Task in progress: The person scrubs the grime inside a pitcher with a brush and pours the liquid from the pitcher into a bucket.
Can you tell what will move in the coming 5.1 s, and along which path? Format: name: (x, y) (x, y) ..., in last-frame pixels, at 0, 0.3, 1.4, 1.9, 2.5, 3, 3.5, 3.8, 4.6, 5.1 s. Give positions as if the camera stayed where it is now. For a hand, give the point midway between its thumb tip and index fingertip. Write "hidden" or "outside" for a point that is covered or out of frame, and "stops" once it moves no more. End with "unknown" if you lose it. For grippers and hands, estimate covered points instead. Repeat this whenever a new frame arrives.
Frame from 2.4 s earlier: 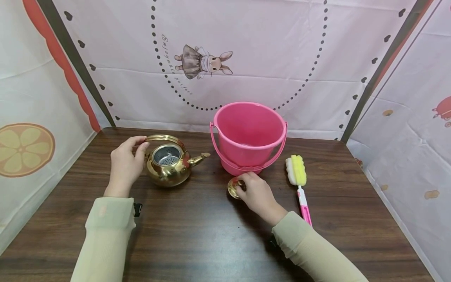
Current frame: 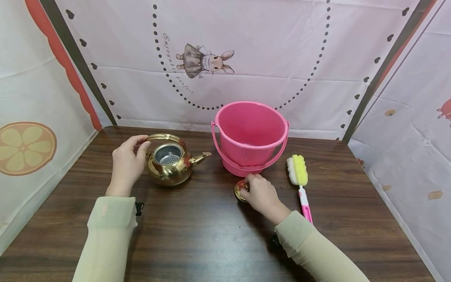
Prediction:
right hand: (235, 187) (234, 187) (224, 182) (221, 183) (216, 182) (212, 182) (209, 181) (207, 180) (202, 180) (199, 179)

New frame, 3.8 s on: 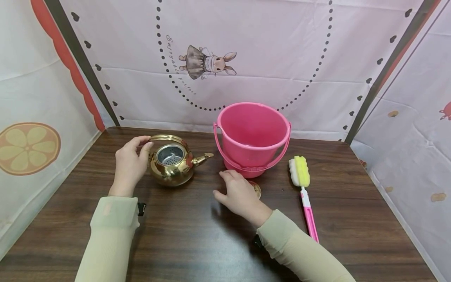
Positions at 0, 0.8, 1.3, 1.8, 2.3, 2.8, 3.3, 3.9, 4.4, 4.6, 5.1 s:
right hand: (209, 181) (204, 180) (201, 179) (198, 180) (194, 181) (192, 180) (190, 180) (187, 179) (185, 179) (184, 179) (181, 178)

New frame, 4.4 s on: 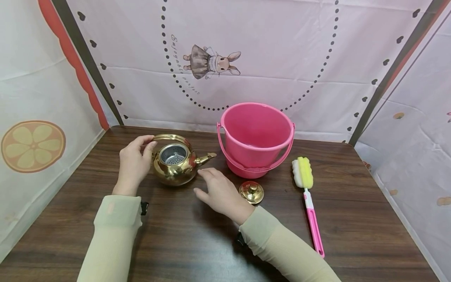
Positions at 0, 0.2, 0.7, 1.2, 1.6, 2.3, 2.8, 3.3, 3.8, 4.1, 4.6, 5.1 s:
right hand: (188, 179) (187, 178) (184, 178) (180, 177) (177, 175) (175, 173) (172, 172) (170, 171) (168, 170) (166, 170) (163, 170) (158, 170)

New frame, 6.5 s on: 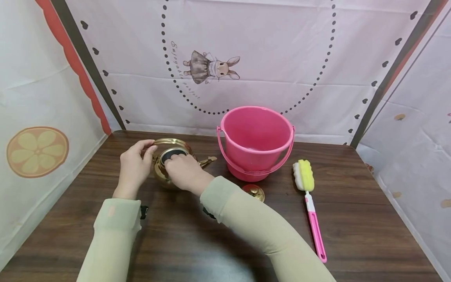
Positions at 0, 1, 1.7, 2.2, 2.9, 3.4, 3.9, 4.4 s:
right hand: (162, 170) (161, 169) (161, 165) (161, 165) (161, 162) stops

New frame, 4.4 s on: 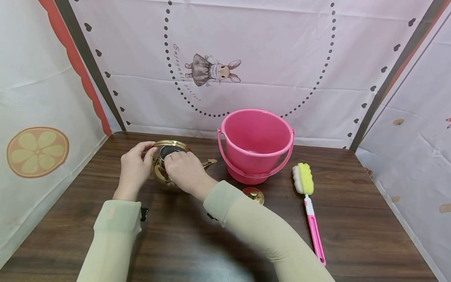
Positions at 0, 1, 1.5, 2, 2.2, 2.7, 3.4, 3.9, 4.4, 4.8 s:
perforated steel tea strainer: (173, 156) (173, 156) (173, 156) (172, 156) (172, 157) (172, 158) (172, 160) (172, 162) (174, 164) (174, 165)
right hand: (161, 161) (163, 164) (163, 166) (164, 166) (164, 167) (163, 168) (166, 170) (167, 172) (169, 174) (171, 175)

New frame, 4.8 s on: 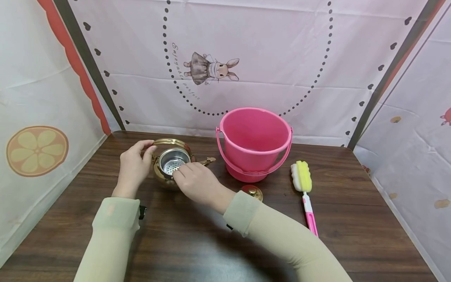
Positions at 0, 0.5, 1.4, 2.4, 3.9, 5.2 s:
perforated steel tea strainer: (173, 163) (174, 164) (178, 166) (184, 168) (201, 173) (216, 182)
right hand: (170, 173) (170, 175) (174, 176) (181, 179) (195, 185) (211, 194)

